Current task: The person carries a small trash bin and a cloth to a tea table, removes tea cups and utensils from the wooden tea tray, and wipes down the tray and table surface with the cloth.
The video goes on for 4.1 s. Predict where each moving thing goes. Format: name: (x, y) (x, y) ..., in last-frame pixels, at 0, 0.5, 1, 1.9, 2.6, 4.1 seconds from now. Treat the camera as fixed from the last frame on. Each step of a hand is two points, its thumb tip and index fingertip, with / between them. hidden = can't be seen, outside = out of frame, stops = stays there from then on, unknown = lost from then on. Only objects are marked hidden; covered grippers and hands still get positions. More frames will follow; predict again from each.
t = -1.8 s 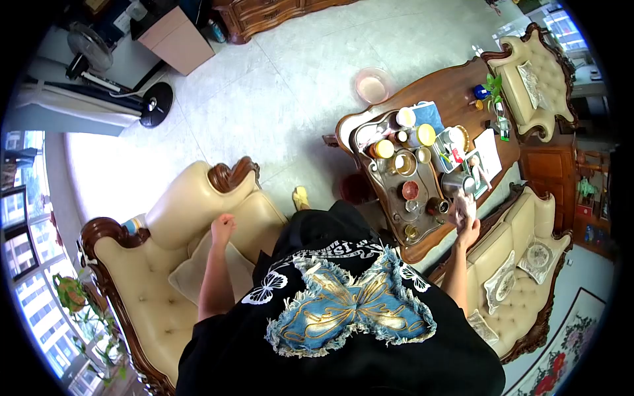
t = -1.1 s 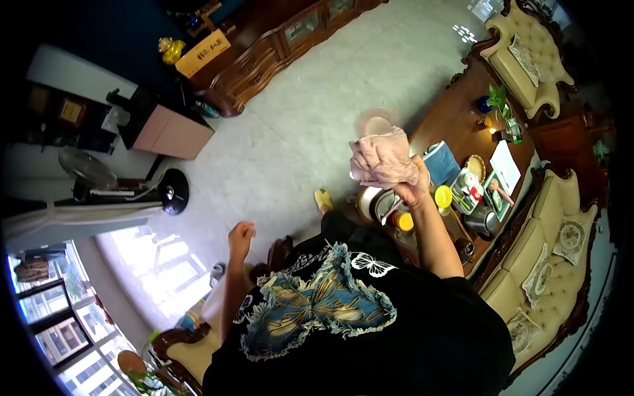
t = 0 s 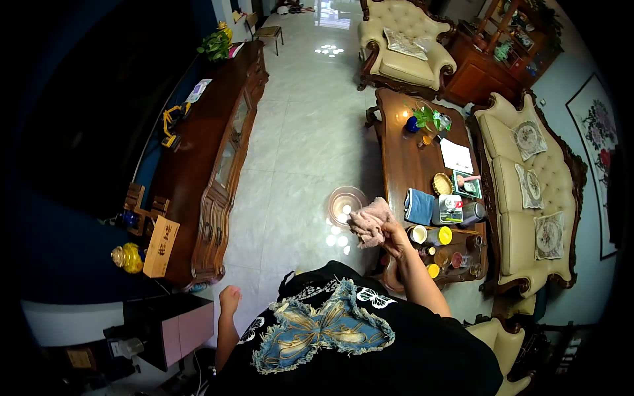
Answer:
pink cloth: (369, 222) (380, 186) (379, 118) (372, 80) (346, 17) outside
left hand: (237, 293)/(239, 289) (256, 214)/(258, 211) (235, 189)/(238, 189) (278, 58)/(278, 57) (259, 62)/(259, 65) (293, 2)/(293, 3)
right hand: (380, 230)/(378, 217) (385, 190)/(389, 187) (385, 121)/(388, 120) (378, 78)/(378, 80) (350, 17)/(349, 16) outside

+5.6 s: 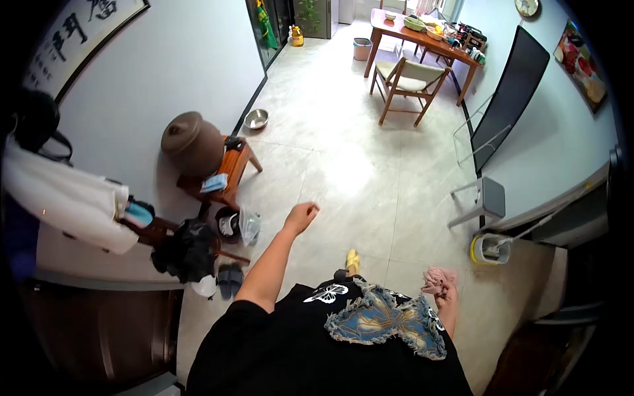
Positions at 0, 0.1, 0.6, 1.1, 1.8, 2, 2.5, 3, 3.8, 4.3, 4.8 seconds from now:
pink cloth: (439, 281) (436, 239) (384, 103) (371, 66) (315, 37) (316, 36) (312, 39) (318, 39) (311, 40) (335, 35) (359, 62)
small trash bin with green liner: (362, 48) (362, 48) (362, 48) (362, 48) (362, 48) (362, 48) (362, 48) (359, 56) (345, 48) (348, 53) (324, 90)
left hand: (310, 216)/(311, 212) (295, 220)/(293, 221) (258, 193)/(262, 195) (326, 58)/(327, 59) (311, 35)/(316, 37) (313, 33)/(316, 36) (308, 37)/(312, 39) (317, 36)/(315, 41) (311, 38)/(311, 40) (338, 33)/(337, 36) (363, 60)/(360, 64)
right hand: (441, 282)/(439, 275) (439, 242)/(438, 237) (387, 102)/(389, 100) (373, 66)/(375, 65) (316, 33)/(315, 36) (327, 28)/(326, 30) (352, 49)/(352, 51) (356, 60)/(356, 64) (345, 54)/(345, 56) (336, 57)/(335, 62) (311, 93)/(308, 99)

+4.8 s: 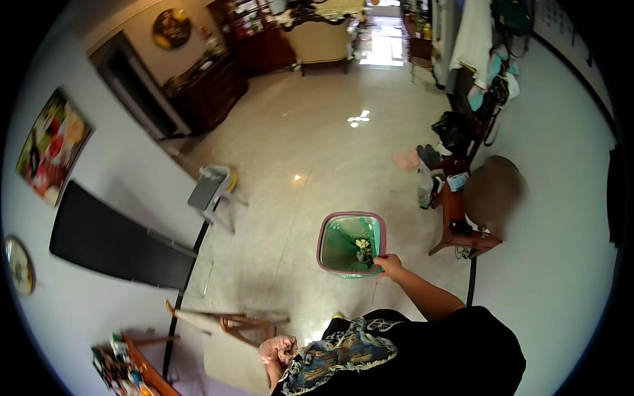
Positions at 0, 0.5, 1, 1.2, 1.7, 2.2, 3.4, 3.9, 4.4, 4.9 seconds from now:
pink cloth: (278, 349) (263, 190) (313, 112) (298, 112) (337, 47) (336, 43) (362, 20) (362, 13) stops
small trash bin with green liner: (352, 244) (398, 168) (397, 119) (396, 101) (401, 70) (393, 50) (389, 27) (390, 22) (387, 18) (384, 14)
left hand: (270, 350)/(278, 348) (258, 185)/(265, 188) (309, 107)/(313, 110) (295, 107)/(299, 109) (335, 45)/(336, 46) (336, 41)/(336, 43) (362, 19)/(362, 20) (361, 12)/(361, 13) stops
right hand: (372, 261)/(375, 261) (407, 186)/(405, 191) (404, 127)/(403, 131) (403, 107)/(402, 111) (403, 73)/(403, 75) (396, 52)/(396, 56) (393, 27)/(393, 29) (392, 22)/(392, 23) (389, 18)/(390, 20) (387, 14)/(387, 15)

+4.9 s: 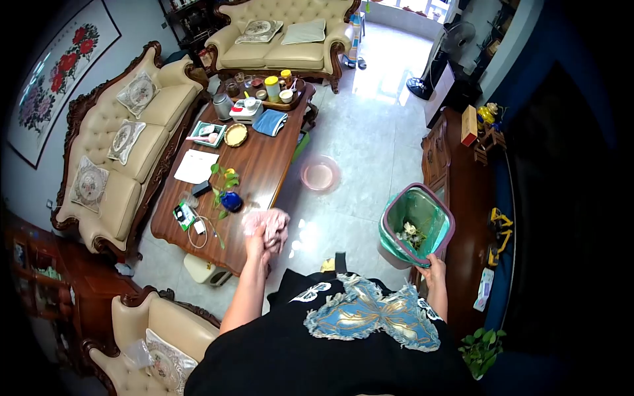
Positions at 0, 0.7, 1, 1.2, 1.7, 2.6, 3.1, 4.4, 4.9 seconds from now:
pink cloth: (266, 228) (315, 119) (319, 108) (327, 77) (320, 46) (278, 41) (249, 45) (232, 47) (233, 38)
small trash bin with green liner: (417, 226) (431, 128) (411, 90) (400, 65) (365, 38) (290, 18) (255, 23) (186, 56) (197, 68)
left hand: (265, 224)/(264, 220) (314, 114)/(311, 118) (317, 103)/(317, 106) (324, 74)/(326, 77) (318, 43)/(316, 46) (276, 40)/(274, 43) (247, 44)/(247, 47) (232, 45)/(234, 48) (233, 37)/(237, 40)
right hand: (428, 256)/(424, 255) (444, 142)/(442, 145) (428, 101)/(427, 104) (417, 72)/(415, 74) (383, 39)/(381, 41) (306, 13)/(304, 15) (269, 17)/(268, 19) (184, 49)/(184, 49) (189, 63)/(190, 64)

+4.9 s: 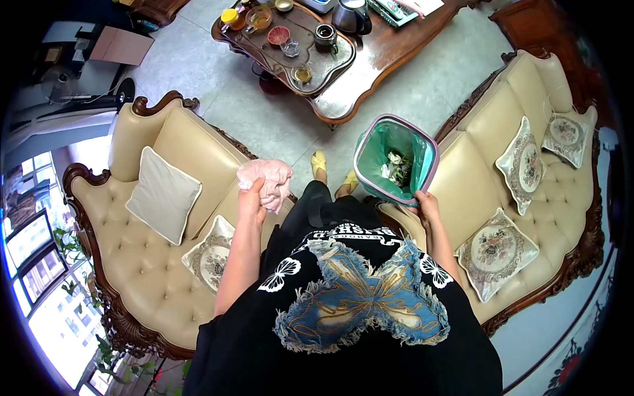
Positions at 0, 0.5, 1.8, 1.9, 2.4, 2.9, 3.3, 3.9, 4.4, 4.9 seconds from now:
pink cloth: (266, 181) (271, 158) (336, 106) (340, 106) (350, 110) (352, 89) (342, 113) (349, 136) stops
small trash bin with green liner: (395, 160) (370, 158) (365, 130) (365, 131) (368, 131) (366, 130) (365, 137) (372, 132) (378, 114) (374, 118)
small white cotton swabs: hidden hidden (340, 95) (347, 97) (356, 116) (364, 132) (363, 141) (369, 136) hidden hidden
left hand: (262, 176)/(260, 171) (269, 152)/(266, 149) (330, 114)/(336, 103) (331, 114)/(338, 103) (347, 120)/(356, 109) (352, 97)/(360, 88) (344, 123)/(351, 114) (346, 142)/(348, 131) stops
right hand: (414, 193)/(412, 194) (399, 185)/(400, 183) (380, 160)/(383, 162) (381, 161)/(383, 161) (381, 159)/(384, 160) (384, 156)/(385, 157) (383, 163)/(385, 163) (383, 157)/(384, 158) (372, 141)/(372, 141) (364, 150)/(364, 153)

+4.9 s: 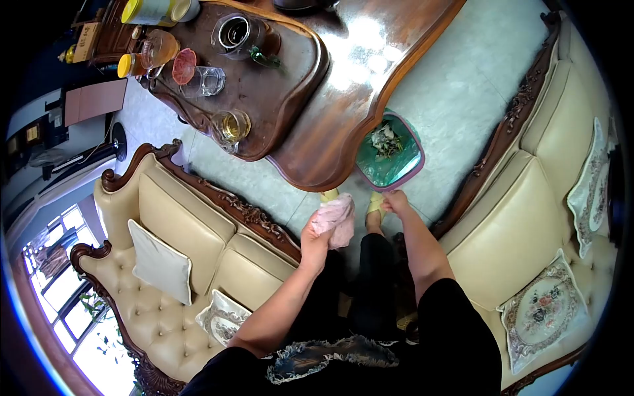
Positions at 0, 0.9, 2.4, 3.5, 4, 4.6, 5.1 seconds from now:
pink cloth: (335, 218) (363, 41) (380, 16) (418, 27) (399, 32) (371, 40) (366, 40)
left hand: (335, 223)/(330, 206) (282, 204)/(276, 183) (343, 125)/(346, 94) (342, 124)/(346, 97) stops
right hand: (381, 193)/(383, 195) (346, 69)/(344, 35) (350, 27)/(340, 5) (402, 40)/(416, 18) (388, 49)/(389, 21) (350, 53)/(348, 25) (345, 51)/(346, 24)

